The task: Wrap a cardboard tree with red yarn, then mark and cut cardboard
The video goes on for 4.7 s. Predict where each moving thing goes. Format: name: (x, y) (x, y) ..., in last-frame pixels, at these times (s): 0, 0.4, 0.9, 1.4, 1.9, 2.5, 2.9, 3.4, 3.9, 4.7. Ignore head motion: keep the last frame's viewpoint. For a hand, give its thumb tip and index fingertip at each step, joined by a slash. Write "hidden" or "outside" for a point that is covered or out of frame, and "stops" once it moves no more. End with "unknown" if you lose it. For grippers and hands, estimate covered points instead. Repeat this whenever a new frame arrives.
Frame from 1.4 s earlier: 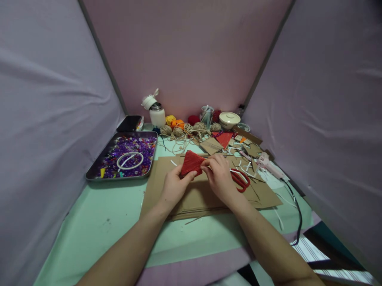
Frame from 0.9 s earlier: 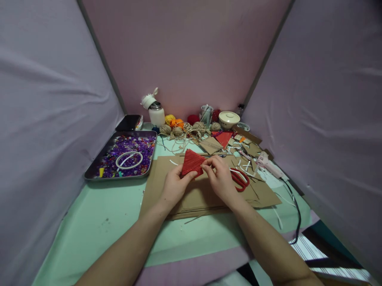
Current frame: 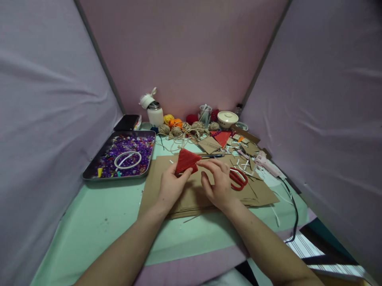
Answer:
red yarn-wrapped cardboard tree: (187, 160) (186, 160) (187, 161) (184, 159) (191, 162) (193, 159) (193, 159) (194, 160) (205, 177) (196, 165)
left hand: (193, 168)/(191, 163) (192, 168)/(190, 163) (194, 168)/(192, 163) (190, 166)/(189, 162) (195, 169)/(193, 164) (195, 169)/(193, 165) (194, 169)/(193, 164) (195, 171)/(194, 165) (204, 186)/(206, 184) (191, 167)/(189, 166)
right hand: (204, 174)/(199, 164) (202, 174)/(201, 162) (205, 170)/(207, 159) (200, 172)/(200, 161) (200, 168)/(199, 171) (201, 166)/(200, 171) (204, 164)/(200, 168) (205, 165)/(201, 169) (212, 171)/(205, 167) (207, 162)/(204, 164)

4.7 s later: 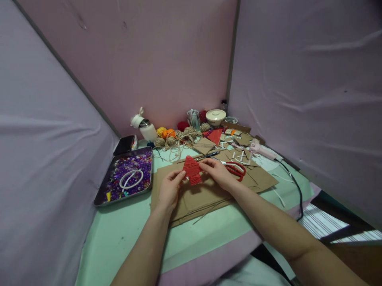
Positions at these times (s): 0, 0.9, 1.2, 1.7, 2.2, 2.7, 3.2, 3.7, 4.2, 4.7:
red yarn-wrapped cardboard tree: (192, 169) (189, 170) (189, 169) (190, 164) (199, 153) (241, 115) (228, 126) (233, 123) (180, 157) (168, 161)
left hand: (186, 172)/(186, 172) (184, 170)/(183, 170) (183, 170)/(181, 170) (191, 173)/(190, 176) (183, 170)/(185, 178) (183, 171)/(184, 177) (184, 171)/(185, 178) (185, 173)/(186, 179) (173, 167)/(171, 164) (160, 167)/(161, 168)
right hand: (200, 164)/(198, 166) (197, 166)/(197, 169) (195, 174)/(197, 176) (196, 169)/(197, 171) (204, 159)/(203, 162) (243, 120)/(243, 125) (233, 125)/(234, 126) (235, 125)/(236, 127) (186, 163)/(187, 165) (187, 171)/(185, 167)

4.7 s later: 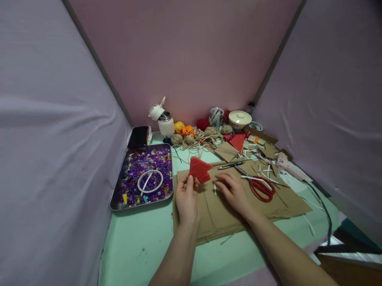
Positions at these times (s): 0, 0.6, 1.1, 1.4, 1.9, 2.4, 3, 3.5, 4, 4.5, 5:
red yarn-wrapped cardboard tree: (199, 169) (193, 169) (201, 172) (207, 172) (216, 179) (219, 184) (215, 185) (210, 181) (220, 177) (260, 141) (260, 141)
left hand: (192, 176)/(190, 176) (190, 175)/(187, 175) (195, 177)/(192, 177) (202, 178)/(198, 178) (213, 183)/(210, 182) (218, 185)/(215, 185) (217, 184)/(214, 184) (212, 180)/(209, 182) (217, 182)/(212, 181) (213, 181)/(212, 182) (213, 184)/(211, 183)
right hand: (219, 182)/(215, 177) (225, 182)/(226, 185) unknown

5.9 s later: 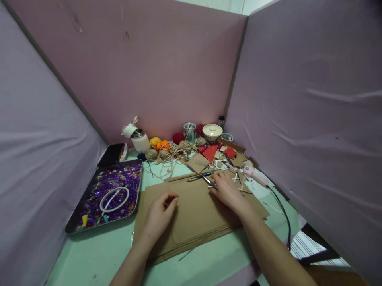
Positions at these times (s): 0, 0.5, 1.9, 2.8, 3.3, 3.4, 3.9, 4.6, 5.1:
small cardboard square: (198, 163) (198, 163) (196, 194) (188, 187) (188, 187) (188, 188) (187, 188) (186, 187) (187, 192)
red-handled scissors: (213, 186) (215, 180) (225, 189) stops
left hand: (177, 199)/(178, 199) (189, 169)/(188, 164) (196, 201)/(188, 190) (189, 200)/(189, 204) (193, 204)/(192, 211) (192, 204)/(191, 213) (194, 205)/(193, 211) (192, 203)/(192, 211) (196, 206)/(193, 210)
right hand: (213, 188)/(213, 182) (215, 182)/(215, 182) (203, 189)/(201, 189) (200, 194)/(202, 201) (202, 190)/(204, 203) (202, 189)/(203, 202) (196, 202)/(197, 205) (196, 201)/(195, 202) (197, 198)/(194, 194)

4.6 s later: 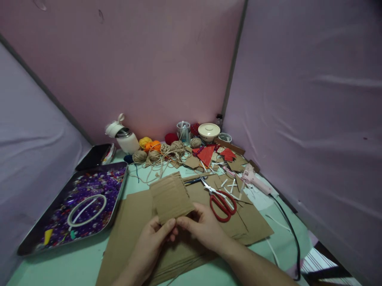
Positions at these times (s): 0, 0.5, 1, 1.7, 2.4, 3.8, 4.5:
red yarn-wrapped cardboard tree: (227, 155) (227, 155) (227, 155) (227, 155) (227, 155) (222, 145) (178, 227)
small cardboard square: (172, 197) (172, 204) (173, 203) (173, 195) (167, 200) (166, 229) (161, 250)
left hand: (176, 219)/(175, 229) (180, 224)/(177, 227) (176, 230)/(173, 233) (173, 216)/(173, 221) (157, 205)/(159, 201) (164, 216)/(165, 204) (176, 224)/(175, 228)
right hand: (178, 219)/(178, 219) (180, 213)/(180, 208) (180, 222)/(182, 217) (183, 213)/(183, 205) (187, 206)/(188, 198) (223, 146)/(225, 147) (176, 209)/(179, 211)

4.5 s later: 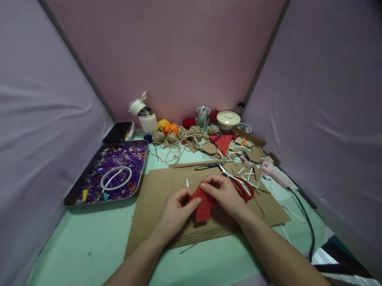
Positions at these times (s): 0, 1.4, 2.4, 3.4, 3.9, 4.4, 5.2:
red yarn-wrapped cardboard tree: (203, 200) (194, 187) (179, 186) (191, 191) (193, 199) stops
pink hot glue gun: (275, 172) (275, 172) (261, 172) (251, 155) (218, 169) (234, 161) (225, 170)
left hand: (201, 198)/(198, 202) (190, 186)/(187, 186) (174, 178)/(172, 174) (187, 186)/(184, 180) (187, 194)/(187, 183) (159, 187)/(161, 180) (140, 159)/(142, 157)
right hand: (201, 184)/(203, 187) (197, 190)/(200, 193) (259, 164)/(258, 160) (251, 172)/(247, 168) (211, 181)/(213, 187) (223, 171)/(225, 177) (213, 179)/(217, 172)

